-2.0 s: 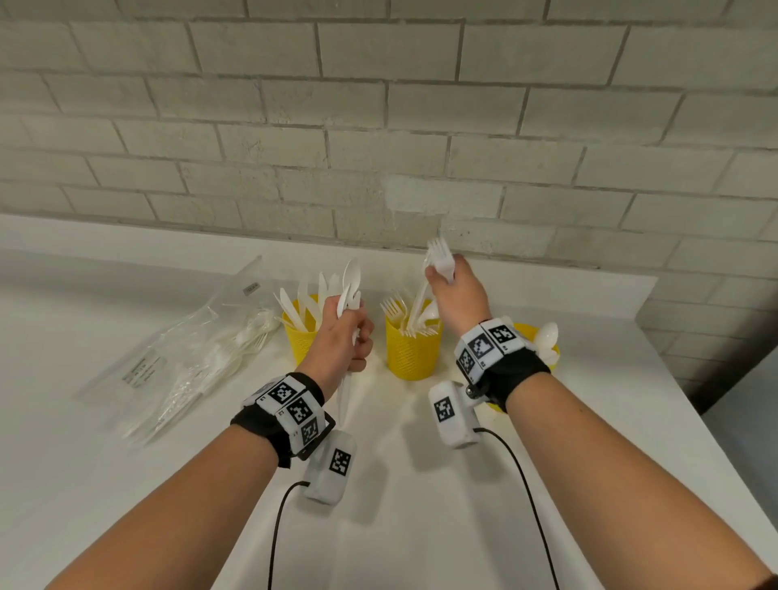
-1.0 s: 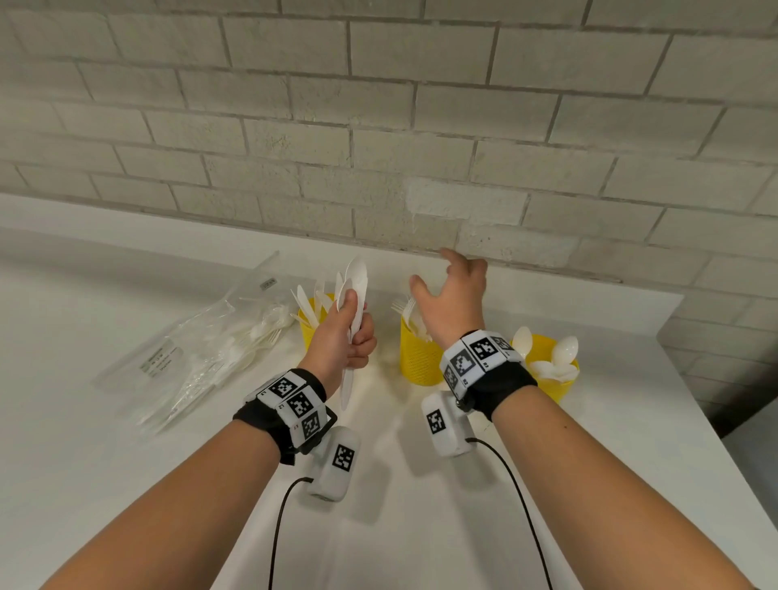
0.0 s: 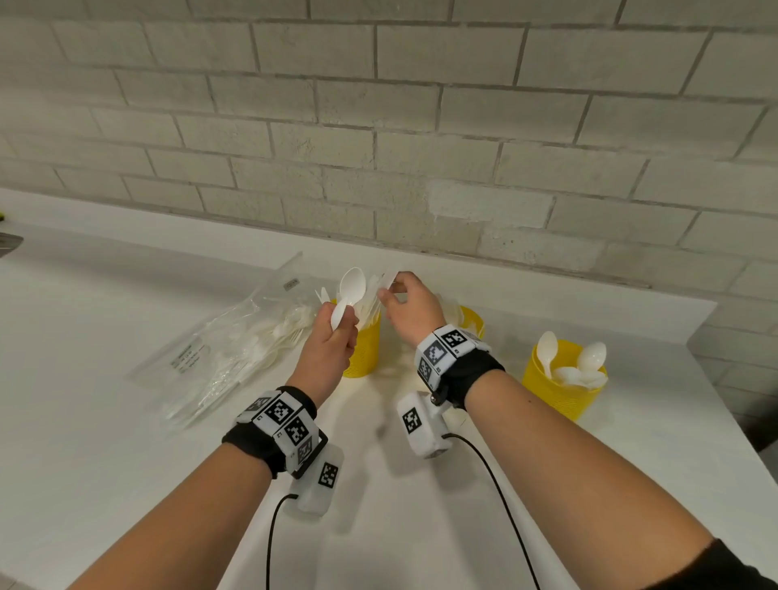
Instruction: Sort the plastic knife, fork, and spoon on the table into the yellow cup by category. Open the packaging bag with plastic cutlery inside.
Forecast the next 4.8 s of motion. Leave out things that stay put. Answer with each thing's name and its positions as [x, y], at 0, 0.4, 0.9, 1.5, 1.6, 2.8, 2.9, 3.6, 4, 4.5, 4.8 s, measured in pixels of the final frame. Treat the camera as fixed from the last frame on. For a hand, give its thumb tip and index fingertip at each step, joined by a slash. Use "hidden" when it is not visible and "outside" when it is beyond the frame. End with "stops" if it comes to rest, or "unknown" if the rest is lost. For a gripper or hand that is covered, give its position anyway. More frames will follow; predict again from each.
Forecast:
clear plastic cutlery bag: [231, 347] [231, 347] [231, 347] [231, 347] [231, 347] [231, 347] [222, 346] [249, 427] [412, 446] [425, 449] [440, 451]
white plastic spoon: [346, 299] [355, 299] [391, 303] [616, 309] [605, 321] hidden hidden hidden hidden hidden hidden
left hand: [350, 309]/[353, 324] [354, 317]/[364, 323] [396, 331]/[406, 324] [555, 389]/[542, 358] [561, 387]/[542, 360] [177, 375]/[187, 360] [159, 381]/[171, 373] [287, 418]/[329, 404] [345, 398]/[333, 385] [371, 387]/[370, 370] [354, 376]/[341, 365]
right hand: [378, 287]/[383, 284] [384, 271]/[382, 273] [362, 307]/[382, 293] [619, 260]/[633, 263] [607, 271]/[616, 283] [261, 432]/[250, 428] [223, 442]/[218, 432] [317, 425]/[310, 433] [582, 414]/[580, 420] [404, 392]/[400, 372] [353, 374]/[353, 365]

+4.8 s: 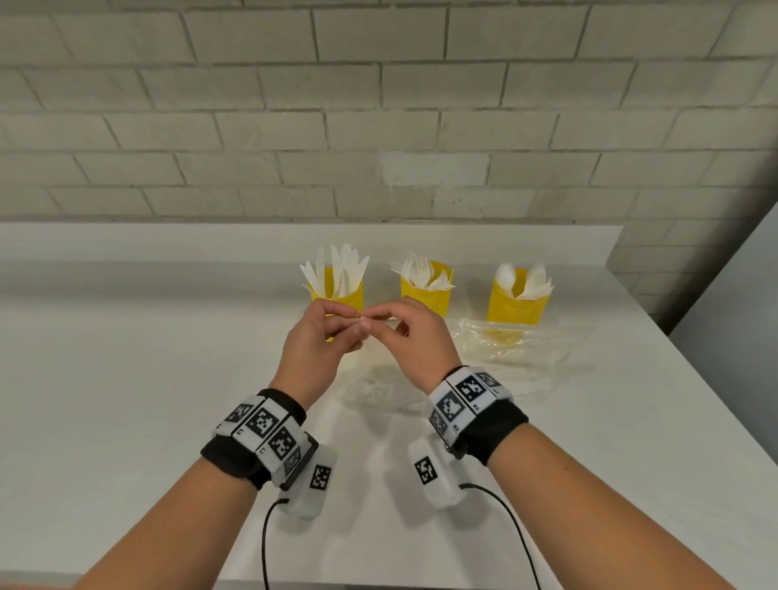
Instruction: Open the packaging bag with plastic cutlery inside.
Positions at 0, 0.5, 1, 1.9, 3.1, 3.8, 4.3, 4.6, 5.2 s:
clear plastic cutlery bag: [444, 367] [432, 366] [437, 377] [458, 388] [465, 369] [458, 378] [449, 373] [431, 370] [428, 374]
left hand: [364, 323]/[351, 315] [330, 318]/[326, 322] [349, 335]/[323, 334] [391, 357]/[396, 344] [354, 353]/[379, 357] [400, 392]/[380, 347] [369, 373]/[380, 339] [358, 387]/[368, 335] [349, 400]/[379, 345]
right hand: [364, 319]/[361, 313] [516, 330]/[513, 333] [527, 352]/[514, 352] [498, 376]/[500, 344] [547, 362]/[556, 357] [535, 370]/[516, 346] [423, 387]/[413, 372] [456, 372]/[437, 356] [442, 383]/[438, 360]

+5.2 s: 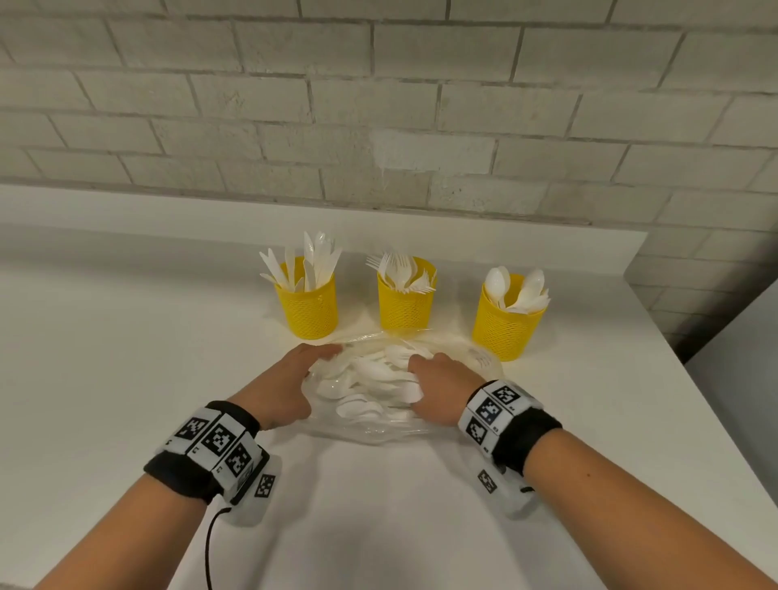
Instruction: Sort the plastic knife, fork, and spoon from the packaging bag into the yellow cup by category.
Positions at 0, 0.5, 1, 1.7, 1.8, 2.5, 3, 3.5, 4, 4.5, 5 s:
bunch of white plastic cutlery: [391, 380] [405, 372] [403, 356] [415, 313] [415, 315] [396, 309] [369, 282] [354, 279] [348, 262] [358, 264] [366, 266]
white plastic forks: hidden hidden hidden hidden hidden hidden hidden [378, 287] [435, 228] [403, 267] hidden
left hand: [299, 409]/[341, 350] [306, 398]/[327, 344] [352, 377]/[360, 355] [432, 377]/[428, 322] [428, 371]/[424, 313] [417, 349]/[412, 339] [394, 312]/[392, 301] [395, 322]/[390, 282] [371, 285]/[366, 283] [381, 278]/[376, 265] [396, 287]/[377, 272]
right hand: [407, 399]/[409, 371] [411, 391]/[424, 360] [411, 382]/[420, 365] [392, 327]/[379, 321] [387, 326]/[378, 316] [410, 241]/[392, 260] [361, 289]/[405, 261] [378, 280]/[371, 292] [446, 202]/[447, 196] [404, 257]/[416, 235] [385, 259]/[393, 252]

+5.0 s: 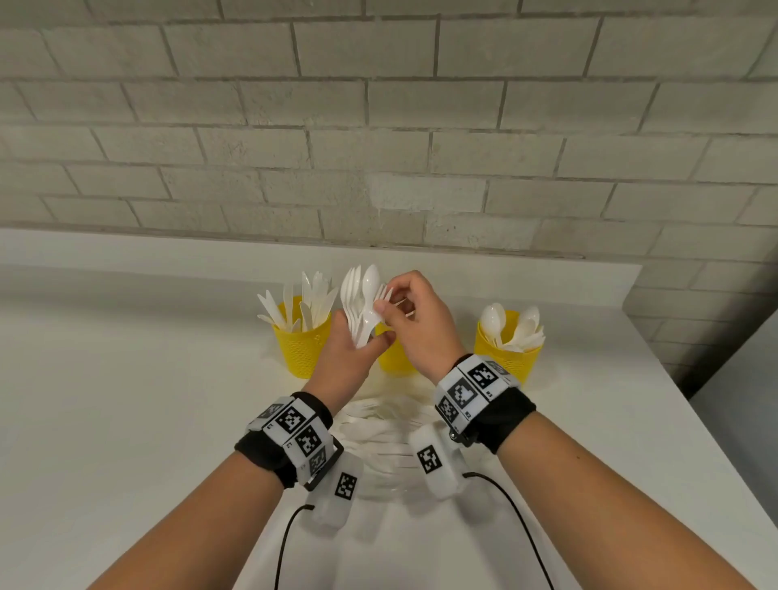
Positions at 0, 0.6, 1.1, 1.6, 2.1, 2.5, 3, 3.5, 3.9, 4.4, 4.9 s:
clear plastic cutlery bag: [389, 438] [389, 438] [389, 438] [389, 438] [389, 438] [389, 438] [384, 441] [386, 445] [386, 450] stops
bunch of white plastic cutlery: [361, 307] [358, 304] [391, 309] [528, 286] [510, 327] stops
white plastic fork: [379, 305] [413, 306] hidden hidden hidden hidden hidden hidden hidden hidden hidden
left hand: [391, 328]/[372, 313] [366, 321]/[370, 302] [395, 331]/[407, 308] [502, 356]/[486, 329] [502, 349]/[492, 332] [396, 394]/[399, 377] [327, 455]/[340, 385] [316, 441]/[342, 379] [333, 436]/[346, 384] [324, 432]/[344, 384] [319, 431]/[340, 386]
right hand: [378, 301]/[386, 294] [431, 289]/[412, 278] [380, 316]/[387, 297] [515, 265]/[527, 277] [497, 324]/[529, 293] [427, 387]/[420, 382] [415, 465]/[400, 398] [407, 446]/[411, 419] [403, 462]/[402, 416] [379, 427]/[364, 410] [392, 411]/[387, 405]

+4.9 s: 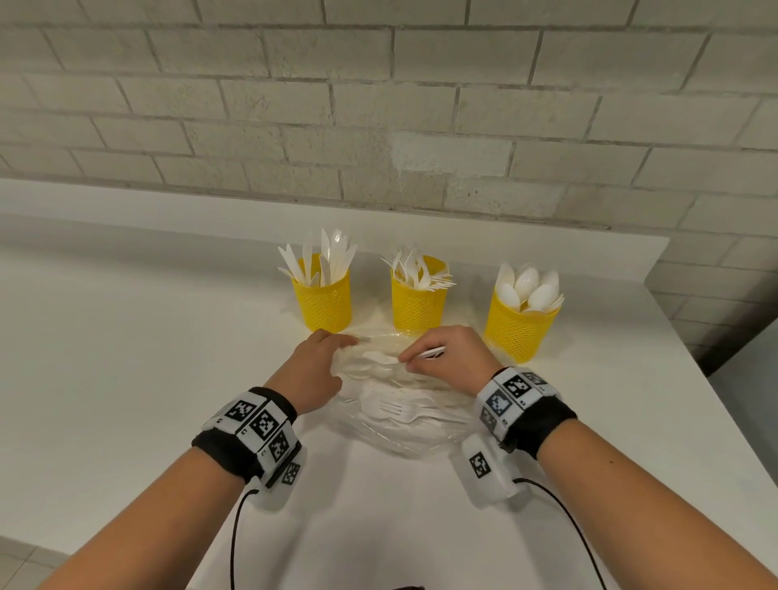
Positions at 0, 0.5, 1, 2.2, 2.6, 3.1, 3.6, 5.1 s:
bunch of white plastic cutlery: hidden hidden [418, 363] [399, 281] [353, 306] [336, 326] [354, 278] [357, 275]
left hand: [335, 380]/[355, 341] [330, 382]/[352, 340] [316, 378]/[342, 339] [398, 333]/[406, 302] [371, 340]/[363, 325] [365, 352]/[359, 346] [378, 311]/[367, 313] [371, 297]/[363, 273]
right hand: [405, 364]/[401, 359] [427, 417]/[407, 355] [431, 387]/[429, 367] [362, 324]/[377, 285] [343, 246]/[334, 236] [338, 302]/[324, 286] [336, 288]/[395, 255] [334, 251]/[367, 237]

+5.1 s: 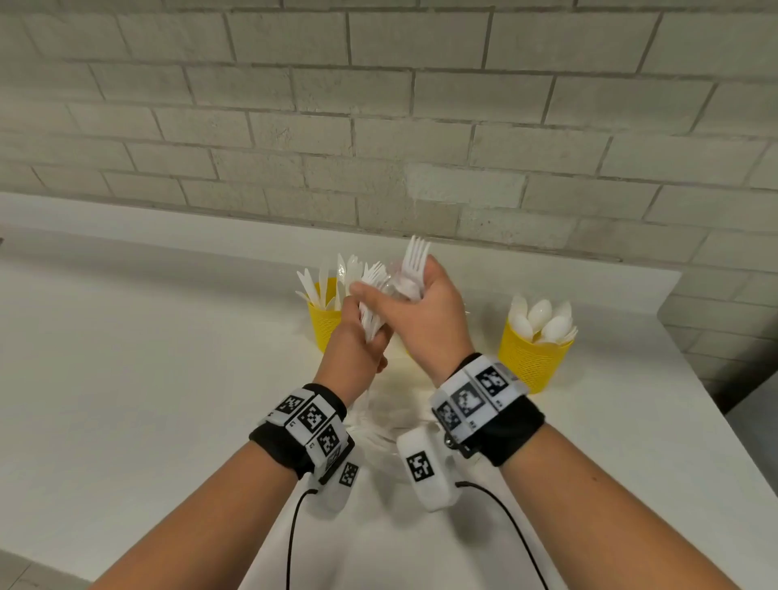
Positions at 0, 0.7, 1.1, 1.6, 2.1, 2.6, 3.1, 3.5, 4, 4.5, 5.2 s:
bunch of white plastic cutlery: [373, 302] [374, 288] [374, 289] [377, 288] [383, 282] [403, 280] [408, 281] [409, 281] [425, 282] [446, 279] [473, 286]
white plastic forks: [412, 268] [478, 245] [477, 234] [461, 268] [437, 296] hidden hidden hidden hidden hidden hidden
white plastic spoons: hidden hidden hidden hidden hidden hidden hidden [472, 256] [491, 263] [608, 233] [605, 255]
left hand: [387, 324]/[380, 300] [392, 297]/[390, 286] [393, 296]/[394, 287] [397, 293]/[396, 283] [402, 281]/[409, 281] [422, 287]/[433, 292] [407, 269]/[433, 291] [422, 283]/[434, 288] [432, 284]/[440, 300] [459, 286]/[459, 297] [483, 299]/[487, 291]
right hand: [357, 280]/[386, 268] [464, 246]/[465, 249] [468, 240]/[459, 251] [445, 259]/[441, 268] [432, 243]/[430, 246] [412, 267]/[416, 273] [422, 267]/[421, 261] [456, 244]/[455, 256] [449, 264]/[450, 257] [623, 214]/[621, 210] [611, 241]/[581, 249]

